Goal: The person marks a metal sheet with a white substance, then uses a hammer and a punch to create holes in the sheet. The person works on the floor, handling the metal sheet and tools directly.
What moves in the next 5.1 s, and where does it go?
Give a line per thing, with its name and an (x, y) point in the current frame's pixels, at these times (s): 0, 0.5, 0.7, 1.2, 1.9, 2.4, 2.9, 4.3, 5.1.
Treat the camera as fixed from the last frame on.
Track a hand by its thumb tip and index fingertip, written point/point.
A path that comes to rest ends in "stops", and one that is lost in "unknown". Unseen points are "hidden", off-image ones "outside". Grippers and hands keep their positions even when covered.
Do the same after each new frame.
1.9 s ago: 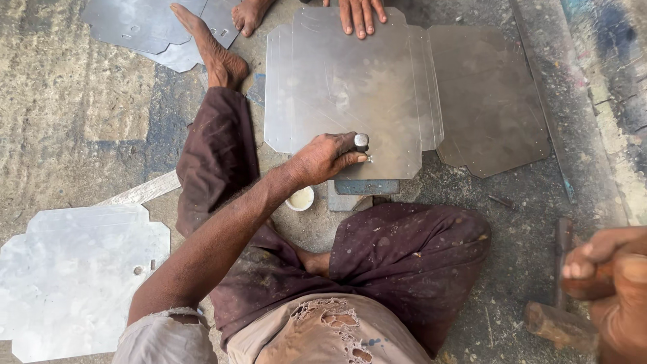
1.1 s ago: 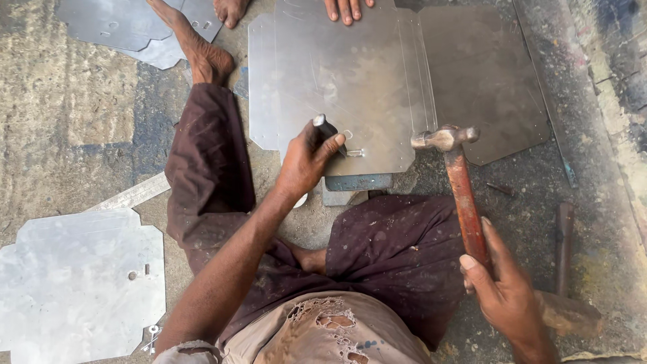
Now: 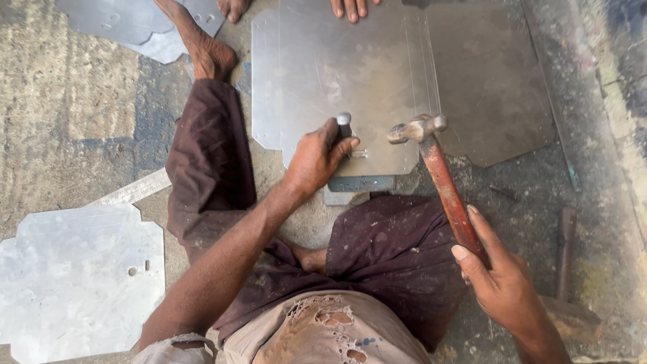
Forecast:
red-handled ball-peen hammer: (442, 178) (396, 142) (451, 130) (428, 191) (510, 181) (445, 170) (447, 202) (462, 193) (449, 198)
steel punch: (345, 127) (341, 133) (336, 124) (335, 146) (353, 144) (336, 126) (344, 151) (339, 135) (347, 129)
left hand: (356, 141)/(341, 139) (360, 140)/(348, 134) (352, 138)/(343, 135) (348, 153)/(334, 148) (359, 152)/(346, 141) (353, 136)/(346, 132) (360, 157)/(351, 146) (357, 142)/(346, 139) (361, 138)/(346, 142)
right hand: (459, 256)/(473, 213) (466, 199)/(467, 171) (484, 217)/(496, 162) (447, 265)/(460, 222) (500, 268)/(511, 228) (465, 255)/(480, 210) (454, 279)/(471, 242) (468, 267)/(486, 229) (462, 272)/(478, 234)

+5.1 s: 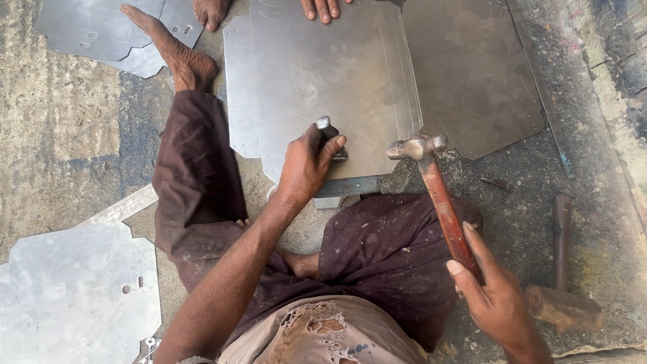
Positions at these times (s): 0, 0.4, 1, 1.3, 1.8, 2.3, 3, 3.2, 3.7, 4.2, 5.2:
red-handled ball-peen hammer: (438, 194) (566, 118) (473, 143) (449, 168) (609, 201) (586, 192) (402, 153) (450, 150) (469, 226) (469, 225) (443, 228)
steel punch: (329, 131) (342, 129) (327, 122) (330, 133) (343, 131) (346, 136) (343, 138) (315, 123) (270, 151) (274, 200) (263, 188)
left hand: (343, 139)/(329, 144) (353, 141)/(336, 145) (341, 129)/(331, 136) (344, 139)/(333, 144) (353, 143)/(336, 148) (356, 149)/(340, 149) (355, 146)/(339, 150) (313, 121)/(311, 118) (277, 158)/(277, 150) (290, 188)/(293, 196) (273, 179)/(274, 180)
right hand: (454, 269)/(469, 228) (532, 232)/(537, 202) (491, 231)/(506, 179) (475, 252)/(490, 204) (583, 221)/(567, 234) (526, 229)/(529, 204) (463, 227)/(466, 174) (478, 239)/(490, 184) (453, 278)/(471, 253) (451, 274)/(467, 256) (434, 277)/(454, 253)

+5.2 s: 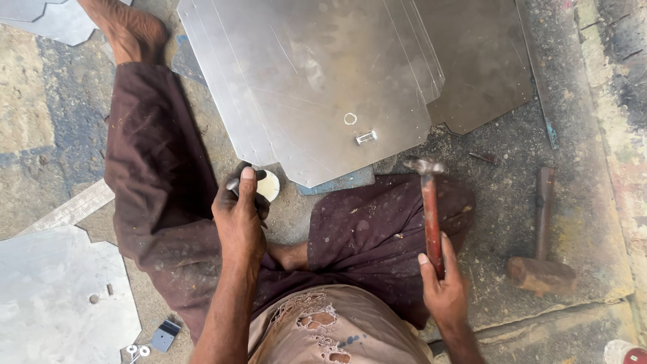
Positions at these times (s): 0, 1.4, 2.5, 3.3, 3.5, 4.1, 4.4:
red-handled ball-peen hammer: (431, 207) (456, 206) (515, 195) (484, 188) (491, 196) (526, 193) (460, 228)
steel punch: (241, 181) (334, 109) (369, 121) (370, 121) (371, 122) (358, 117) (335, 100)
left hand: (251, 172)/(252, 169) (355, 107)/(343, 108) (377, 134)/(358, 121) (379, 134)/(361, 118) (378, 133)/(361, 121) (373, 128)/(360, 125) (349, 104)/(342, 111)
right hand: (423, 257)/(442, 232) (430, 264)/(451, 233) (479, 247)/(506, 204) (483, 243)/(503, 196) (483, 242)/(499, 198) (495, 257)/(522, 215) (442, 260)/(441, 231)

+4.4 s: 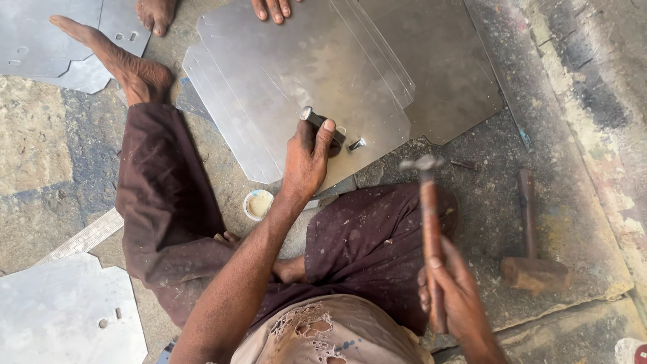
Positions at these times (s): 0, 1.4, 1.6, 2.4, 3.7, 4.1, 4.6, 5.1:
red-handled ball-peen hammer: (431, 220) (376, 221) (402, 208) stops
steel punch: (317, 121) (326, 125) (328, 124) (330, 122) (331, 123) (330, 123) (331, 124) (300, 139)
left hand: (330, 123)/(326, 131) (339, 125)/(327, 134) (340, 126)/(328, 136) (341, 125)/(330, 133) (343, 127)/(333, 137) (344, 127)/(332, 137) (345, 128)/(333, 137) (302, 139)/(306, 136)
right hand: (431, 262)/(429, 235) (404, 243)/(384, 226) (425, 233)/(409, 216) (381, 140)/(367, 135) (355, 153)/(356, 145) (365, 145)/(366, 138) (358, 144)/(358, 143) (380, 136)/(380, 129)

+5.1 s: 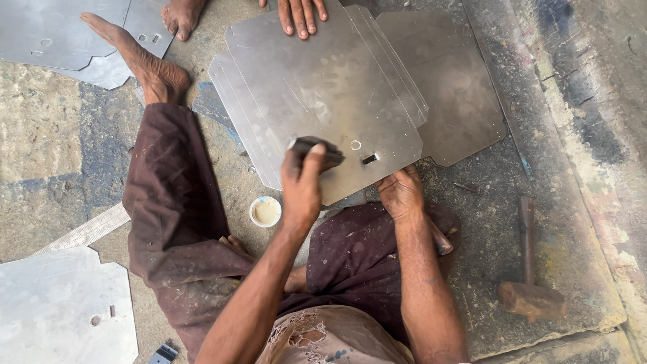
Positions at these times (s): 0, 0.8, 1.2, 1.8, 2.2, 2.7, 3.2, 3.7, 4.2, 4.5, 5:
red-handled ball-peen hammer: (435, 231) (435, 231) (435, 231) (435, 231) (435, 231) (392, 208) (479, 235) (566, 261) (429, 247) (373, 209) (343, 209)
steel punch: (315, 151) (263, 187) (263, 187) (240, 185) (158, 117) (199, 3) (506, 286) (471, 276) (449, 270) (436, 266) (438, 271)
notched metal sheet with white marks: (318, 101) (319, 101) (320, 102) (304, 103) (273, 80) (266, 49) (418, 174) (380, 156) (373, 146) (370, 146) (367, 143)
left hand: (318, 151)/(320, 148) (285, 178)/(284, 183) (282, 175)/(281, 183) (246, 161)/(249, 167) (180, 104)/(187, 116) (231, 15)/(227, 14) (506, 255)/(501, 249) (437, 259)/(434, 257) (433, 250)/(435, 245) (439, 251)/(440, 247) (440, 254)/(436, 248)
right hand: (390, 154)/(391, 147) (378, 157)/(379, 148) (372, 162)/(372, 152) (419, 164)/(437, 149) (420, 191)/(422, 176) (419, 212)/(431, 197) (445, 215)/(456, 195) (519, 302)/(519, 295) (483, 302)/(492, 267) (479, 236)/(474, 198) (454, 212)/(441, 181)

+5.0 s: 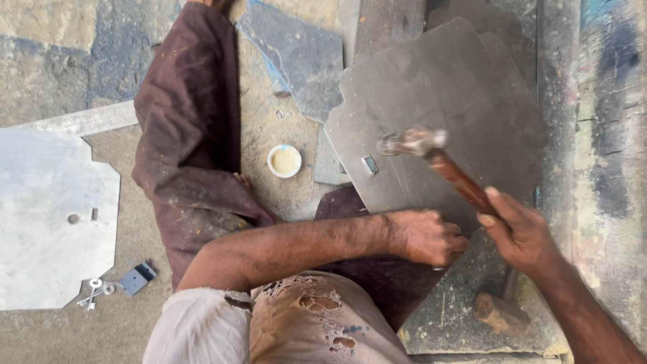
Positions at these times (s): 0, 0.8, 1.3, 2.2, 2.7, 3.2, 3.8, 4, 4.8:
red-handled ball-peen hammer: (455, 177) (436, 181) (434, 184) (434, 194) (425, 193) (422, 199) (433, 199) (436, 197) (424, 190)
steel punch: (439, 268) (436, 267) (434, 267) (429, 265) (430, 266) (424, 266) stops
left hand: (445, 253)/(444, 247) (441, 254)/(444, 250) (437, 258)/(443, 252) (434, 254)/(438, 249) (435, 251)/(439, 249) (430, 252)/(435, 249) (432, 252)/(439, 251) (431, 253)/(437, 251) (428, 255)/(433, 254)
right hand: (477, 218)/(479, 184) (473, 223)/(469, 191) (472, 226)/(472, 193) (478, 235)/(477, 203) (477, 234)/(478, 202) (476, 237)/(474, 204) (475, 238)/(475, 205) (475, 240)/(474, 206) (469, 230)/(466, 197)

